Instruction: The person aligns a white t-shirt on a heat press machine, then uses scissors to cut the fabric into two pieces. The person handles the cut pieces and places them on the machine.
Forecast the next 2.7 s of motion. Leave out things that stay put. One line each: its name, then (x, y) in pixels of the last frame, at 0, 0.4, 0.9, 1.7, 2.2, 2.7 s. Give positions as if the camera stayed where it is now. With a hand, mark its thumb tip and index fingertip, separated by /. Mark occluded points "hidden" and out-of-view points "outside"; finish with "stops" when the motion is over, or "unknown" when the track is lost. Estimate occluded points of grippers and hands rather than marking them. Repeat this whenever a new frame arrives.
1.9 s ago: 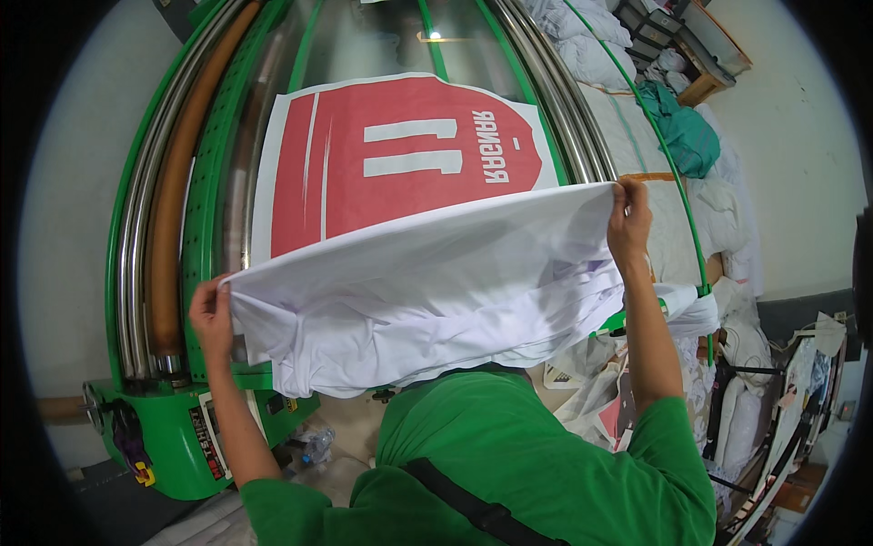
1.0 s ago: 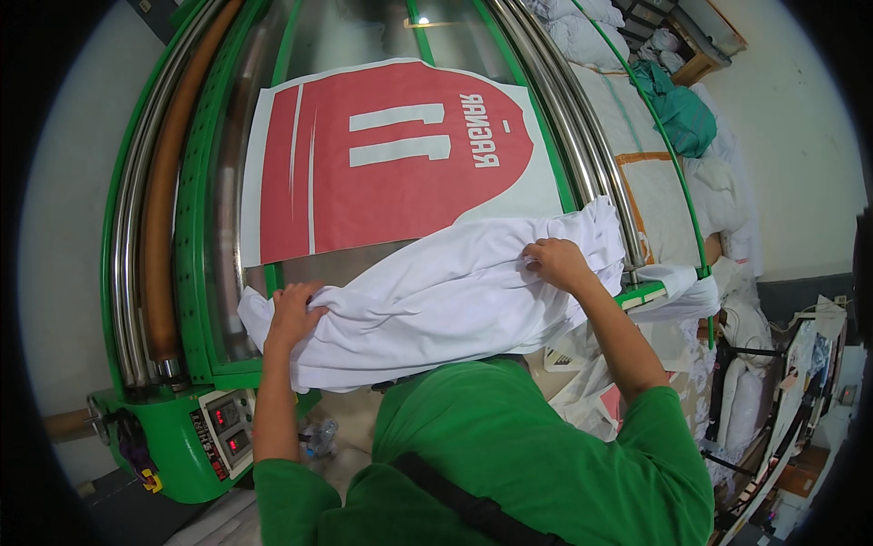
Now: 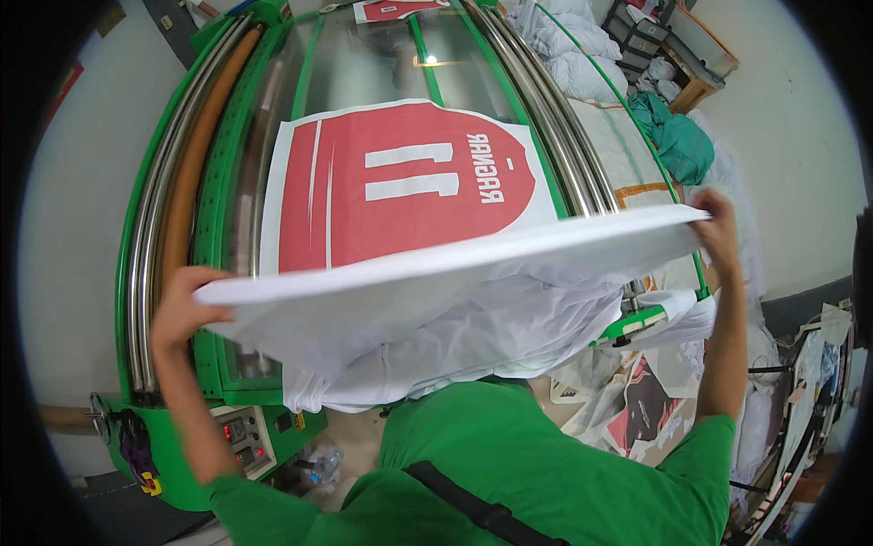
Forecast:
white fabric sheet: (443, 300) (434, 272) (402, 250) (407, 159) (458, 284) (463, 308)
left hand: (227, 320)/(227, 290) (217, 210)/(221, 209) (138, 250)/(132, 253) (62, 200)/(68, 205) (247, 422)/(245, 422) (497, 434)/(492, 425)
right hand: (696, 214)/(701, 209) (662, 165)/(663, 143) (733, 152)/(726, 144) (753, 99)/(757, 104) (701, 288)/(702, 279) (495, 407)/(493, 401)

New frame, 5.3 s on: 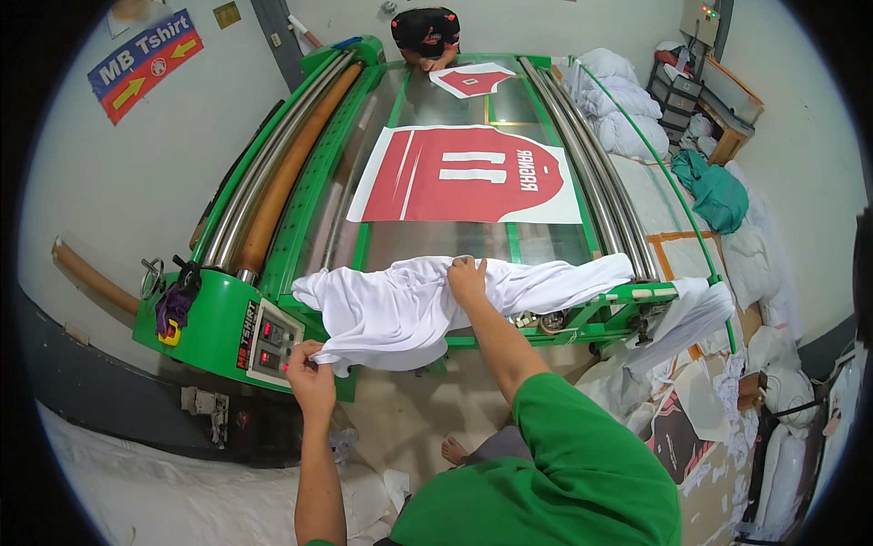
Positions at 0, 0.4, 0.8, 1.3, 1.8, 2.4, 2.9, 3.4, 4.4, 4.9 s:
white fabric sheet: (409, 307) (400, 319) (324, 429) (309, 415) (429, 331) (439, 290) (373, 266) (337, 224) (370, 122) (430, 99)
left hand: (328, 353)/(323, 348) (271, 385)/(260, 384) (124, 441)/(113, 432) (171, 421)/(179, 423) (359, 380)/(351, 377) (300, 290)/(302, 282) (216, 224)/(216, 218) (157, 151)/(157, 139) (147, 41)/(146, 35) unknown
right hand: (457, 278)/(457, 277) (465, 274)/(460, 264) (504, 384)/(496, 377) (430, 279)/(431, 270) (486, 276)/(491, 276) (553, 269)/(548, 263) (568, 285)/(556, 275) (585, 268)/(584, 254) unknown

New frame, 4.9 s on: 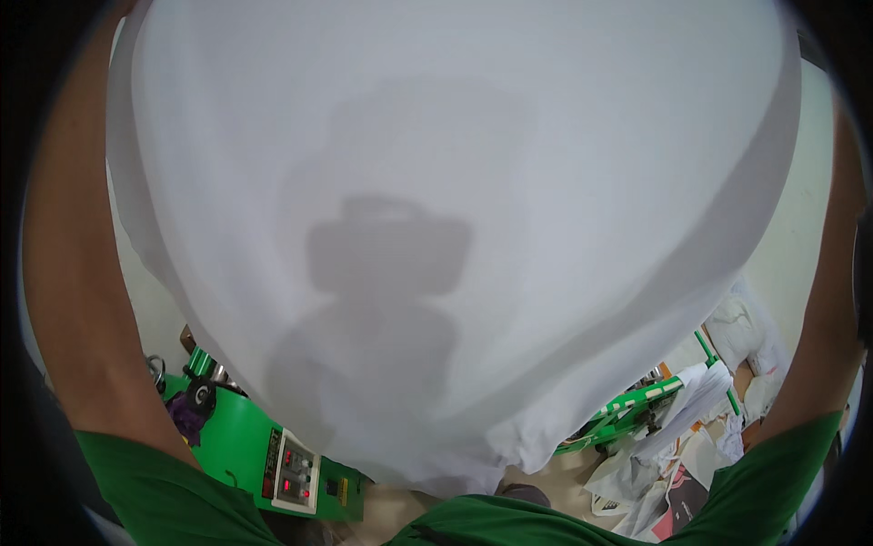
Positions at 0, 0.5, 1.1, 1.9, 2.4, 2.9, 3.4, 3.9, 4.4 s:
white fabric sheet: (468, 249) (479, 236) (464, 302) (467, 307) (463, 321) (467, 324) (467, 329) stops

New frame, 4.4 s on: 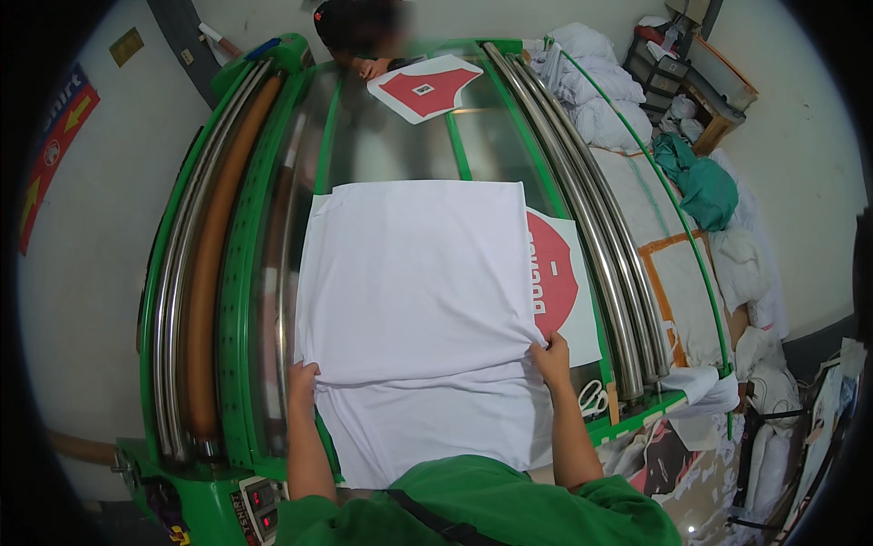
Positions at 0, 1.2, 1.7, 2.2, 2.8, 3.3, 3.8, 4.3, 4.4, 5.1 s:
white fabric sheet: (423, 321) (422, 355) (435, 373) (444, 369) (444, 369) (444, 369) (440, 380) (440, 383) (438, 385) (424, 388)
white-handled scissors: (589, 400) (589, 400) (589, 400) (589, 409) (628, 395) (592, 396) (574, 399) (559, 405) (554, 406) (503, 414)
left hand: (317, 372)/(315, 365) (326, 396)/(306, 386) (408, 431)/(361, 408) (456, 453)/(405, 436) (559, 431)/(494, 426) (564, 432)/(497, 428) (566, 429)/(499, 426) (568, 427)/(502, 424) (568, 426)/(503, 424) (573, 426)/(516, 417)
right hand: (533, 346)/(541, 342) (542, 375)/(560, 354) (550, 385)/(555, 362) (603, 409)/(589, 405) (644, 397)/(613, 384) (609, 395)/(582, 385) (596, 397)/(572, 385) (579, 400)/(557, 387) (572, 400)/(551, 388) (529, 410)/(510, 393)

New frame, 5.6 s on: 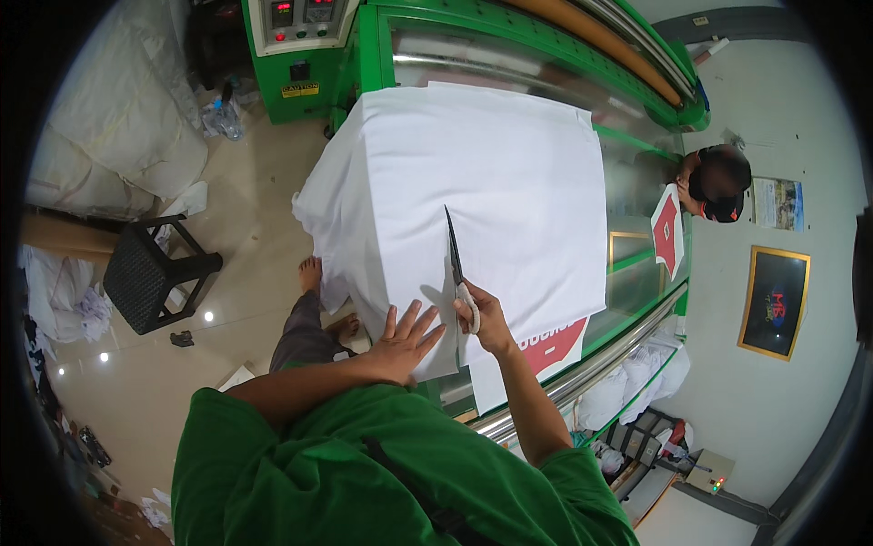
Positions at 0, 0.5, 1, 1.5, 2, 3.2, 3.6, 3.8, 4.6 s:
white fabric sheet: (471, 218) (470, 214) (476, 215) (495, 216) (525, 220) (525, 220) (525, 220) (525, 220) (503, 211)
long white fabric offcut: hidden hidden hidden (376, 220) (366, 210) outside outside (480, 462) (462, 497)
white-handled scissors: (458, 273) (457, 233) (450, 201) (448, 149) (453, 129) (451, 314) stops
left hand: (414, 385)/(439, 328) (415, 388)/(440, 331) (420, 374)/(440, 335) (427, 358)/(444, 332) (426, 353)/(434, 333) (364, 510)/(380, 515) (393, 538)/(387, 524) (353, 484)/(369, 470) (423, 96)/(418, 87)
right hand: (455, 299)/(454, 280) (453, 253)/(447, 254) (446, 214)/(445, 227) (440, 165)/(441, 180) (441, 149)/(448, 145) outside (577, 527)/(578, 524) (464, 412)/(476, 406) (519, 371)/(525, 369)

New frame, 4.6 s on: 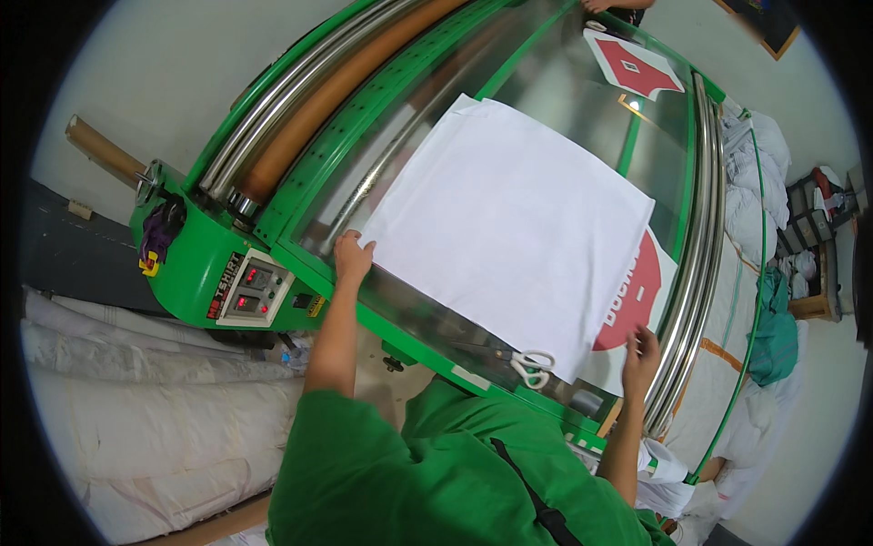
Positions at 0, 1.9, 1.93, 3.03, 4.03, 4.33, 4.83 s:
white fabric sheet: (507, 232) (540, 260) (541, 261) (517, 257) (519, 233) (522, 221) (519, 216)
red number 11 jersey transfer paper: (634, 300) (432, 144) (432, 144) (558, 163) hidden hidden hidden
left hand: (370, 240)/(361, 238) (343, 241)/(348, 242) (339, 242)/(346, 243) (455, 121)/(443, 117) (442, 100)/(431, 97) (432, 90)/(423, 92) (435, 120)/(416, 103)
right hand: (631, 335)/(638, 327) (616, 395)/(636, 403) (607, 393)/(630, 401) (652, 244)/(655, 235) (691, 220)/(696, 229) (687, 190)/(694, 199) (601, 157)/(603, 145)

